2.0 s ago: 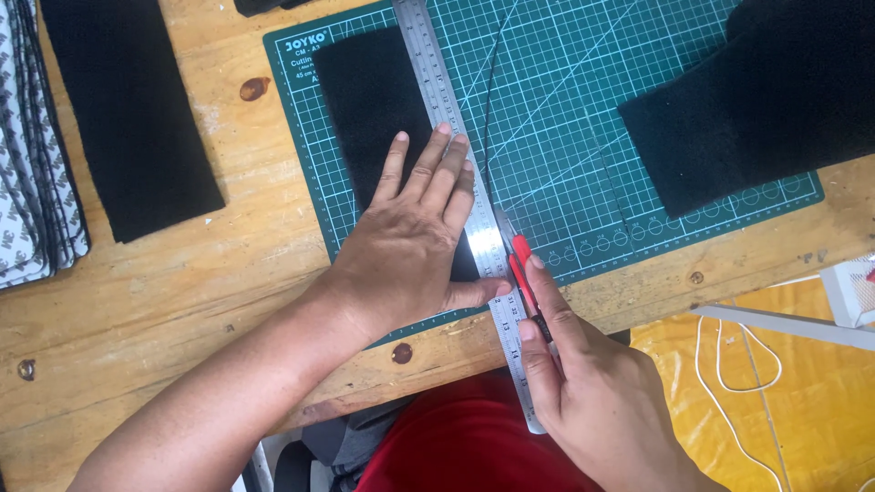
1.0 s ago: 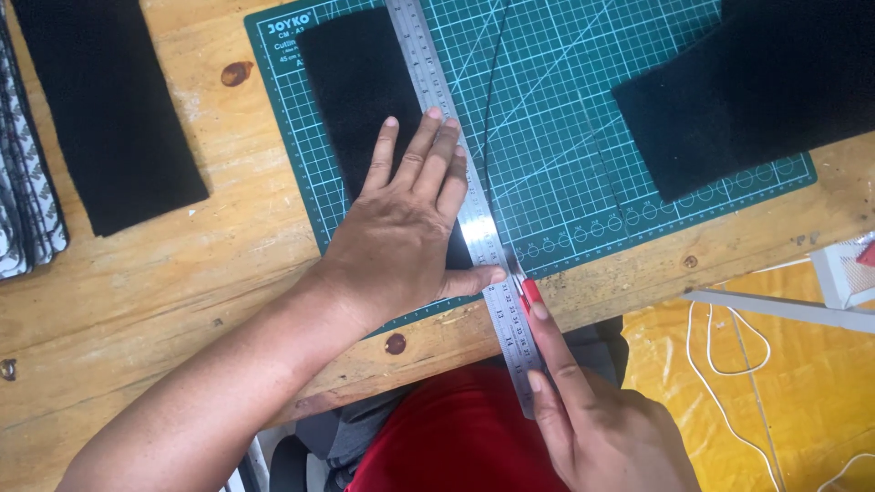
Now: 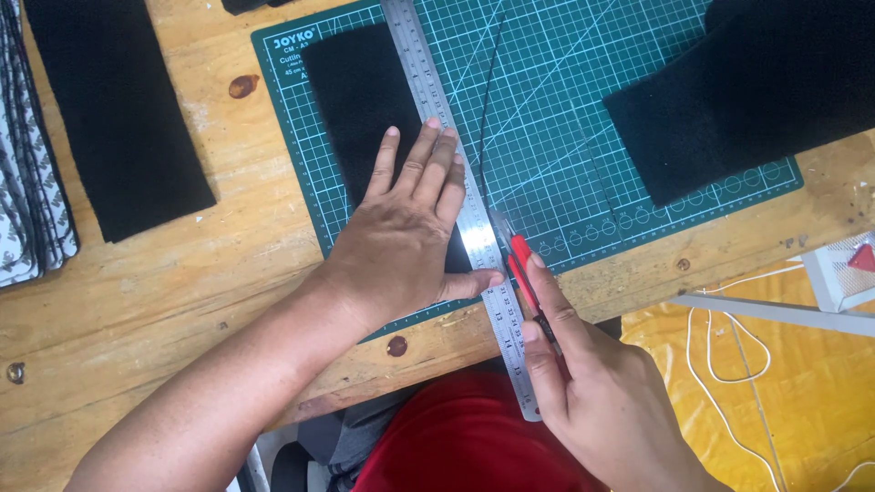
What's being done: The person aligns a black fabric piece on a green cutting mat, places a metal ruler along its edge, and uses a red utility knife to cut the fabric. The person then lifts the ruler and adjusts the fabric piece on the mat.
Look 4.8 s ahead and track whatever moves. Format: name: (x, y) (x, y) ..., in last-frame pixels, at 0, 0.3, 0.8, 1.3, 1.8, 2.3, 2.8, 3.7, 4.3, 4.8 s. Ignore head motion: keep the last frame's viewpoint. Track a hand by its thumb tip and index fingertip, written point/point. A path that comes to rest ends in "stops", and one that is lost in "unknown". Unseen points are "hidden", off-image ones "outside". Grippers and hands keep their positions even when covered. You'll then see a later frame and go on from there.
metal ruler: (469, 195) (469, 195) (469, 195) (469, 195) (469, 195) (469, 195) (469, 195) (469, 195) (466, 200) (522, 188)
red utility knife: (529, 284) (526, 284) (536, 313) (551, 345) (605, 343) (608, 141) (616, 151) stops
left hand: (504, 283)/(462, 156) (505, 285)/(463, 157) (506, 283)/(463, 154) (504, 280)/(464, 157) (503, 281)/(465, 154) (505, 280)/(463, 151) (496, 263)/(460, 158) (489, 259)/(460, 160) (426, 164)/(398, 96) (418, 176)/(392, 122)
right hand: (527, 342)/(536, 262) (526, 341)/(531, 260) (528, 373)/(532, 288) (542, 410)/(543, 327) (610, 398)/(616, 317) (596, 188)/(622, 115) (503, 210)/(496, 172) (719, 320)/(706, 321) (528, 387)/(539, 360) (628, 340)/(645, 331)

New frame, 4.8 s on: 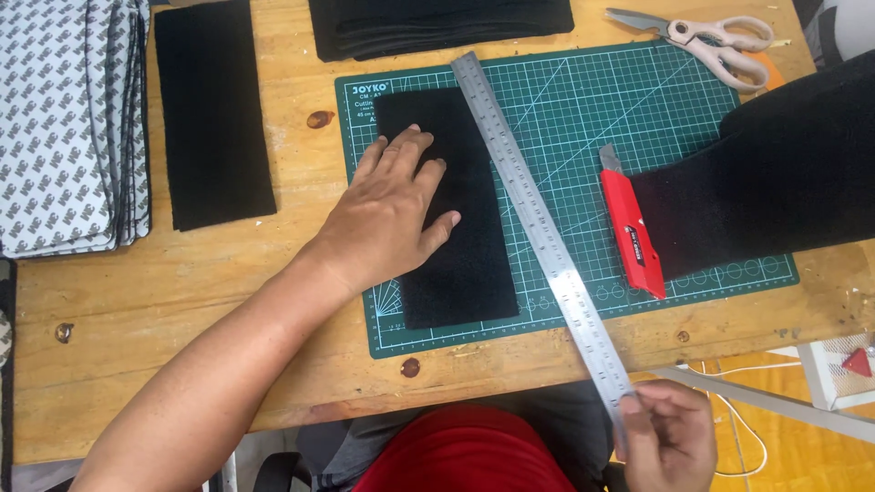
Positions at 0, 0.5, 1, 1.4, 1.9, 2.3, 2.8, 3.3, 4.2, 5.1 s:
black rectangular fabric piece: (448, 201) (444, 203) (434, 218) (453, 226) (423, 243) (380, 249) (347, 233) (322, 221) (288, 215) (289, 213)
metal ruler: (544, 243) (581, 236) (591, 232) (580, 197) stops
left hand: (457, 218)/(441, 168) (453, 225)/(435, 169) (461, 180)/(436, 97) (412, 149)/(398, 92) (393, 282)/(386, 236) (414, 374)/(402, 372) (350, 229)/(370, 195) (352, 255)/(374, 233) (367, 258)/(365, 216) (372, 248)/(362, 204)
right hand: (627, 400)/(644, 393) (682, 395)/(686, 392) (650, 380)/(665, 351) (636, 375)/(653, 356) (503, 305)/(513, 238) (440, 266)/(441, 192) (436, 242)/(406, 185) (435, 242)/(401, 186) (404, 305)/(369, 226) (399, 324)/(369, 263)

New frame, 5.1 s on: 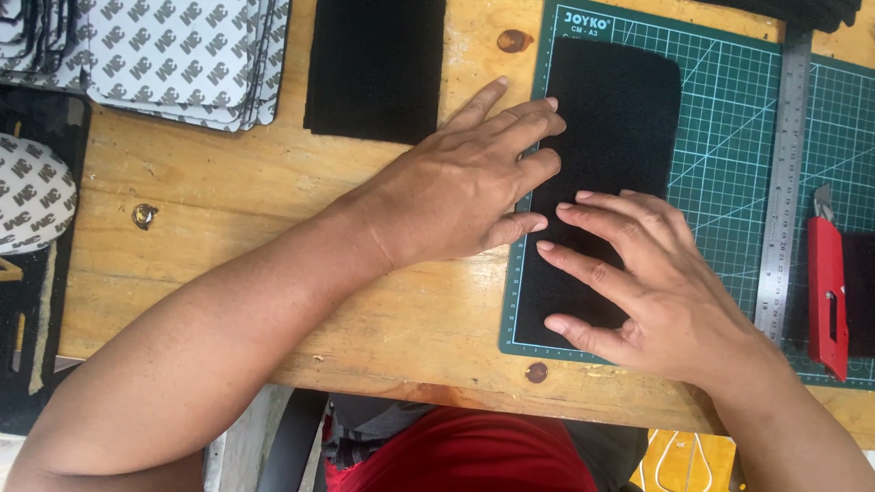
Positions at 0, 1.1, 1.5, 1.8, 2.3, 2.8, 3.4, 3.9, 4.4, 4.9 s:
left hand: (535, 227)/(546, 171) (515, 190)/(553, 146) (540, 188)/(552, 147) (555, 193)/(559, 121) (546, 191)/(560, 120) (547, 192)/(561, 118) (545, 193)/(558, 110) stops

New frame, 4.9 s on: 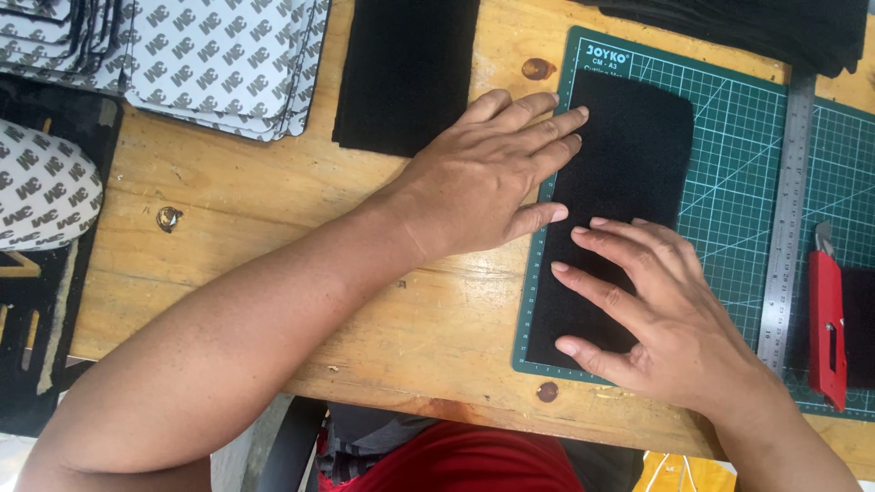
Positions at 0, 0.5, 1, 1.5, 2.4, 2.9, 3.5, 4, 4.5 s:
black rectangular fabric piece: (611, 215) (612, 214) (612, 214) (613, 217) (618, 222) stops
left hand: (564, 214)/(579, 137) (565, 215)/(578, 139) (565, 216)/(578, 138) (580, 227)/(572, 143) (573, 232)/(579, 140) (592, 197)/(603, 151) (652, 182)/(657, 136) (661, 191)/(657, 146) (661, 195)/(670, 141)
right hand: (558, 344)/(557, 272) (559, 346)/(557, 273) (560, 345)/(557, 272) (557, 347)/(559, 272) (564, 342)/(557, 270) (566, 343)/(552, 270) (569, 340)/(554, 269) (575, 335)/(561, 273) (693, 343)/(688, 271)

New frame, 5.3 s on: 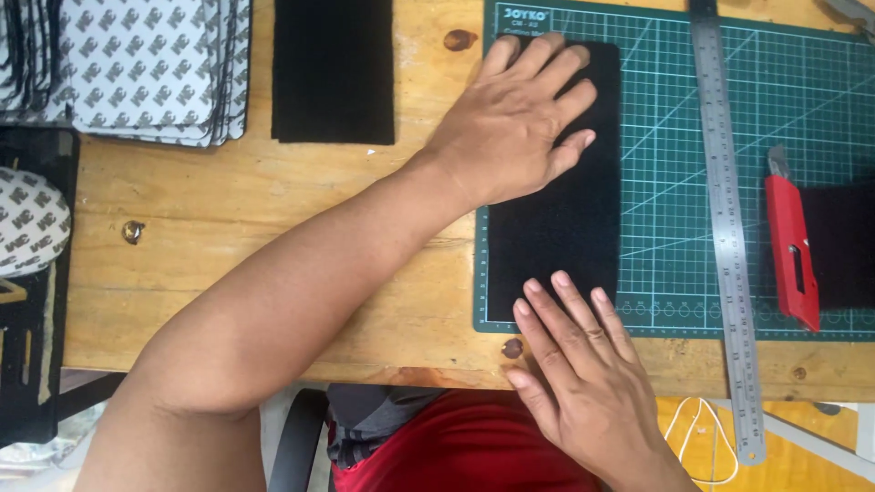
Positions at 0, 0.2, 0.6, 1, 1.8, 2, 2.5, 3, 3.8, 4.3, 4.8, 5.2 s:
left hand: (591, 139)/(583, 98) (591, 138)/(584, 97) (592, 137)/(580, 100) (592, 136)/(580, 98) (591, 138)/(581, 94) (591, 139)/(581, 96) (592, 138)/(581, 93) (594, 138)/(582, 92) (521, 44)/(516, 47) (504, 42)/(516, 37) (495, 50)/(513, 30) (503, 41)/(514, 29)

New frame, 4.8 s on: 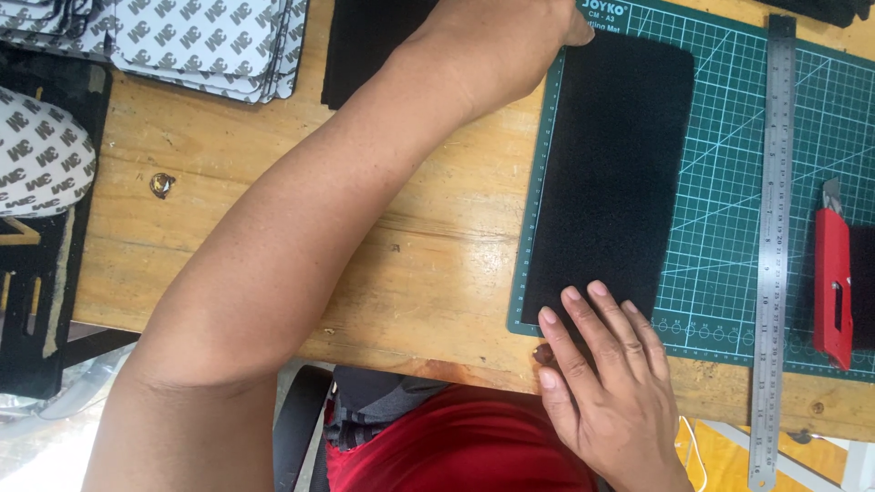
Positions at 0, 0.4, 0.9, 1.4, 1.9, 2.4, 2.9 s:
left hand: (573, 39)/(593, 20) (585, 30)/(597, 18) (596, 17)/(594, 18) unknown

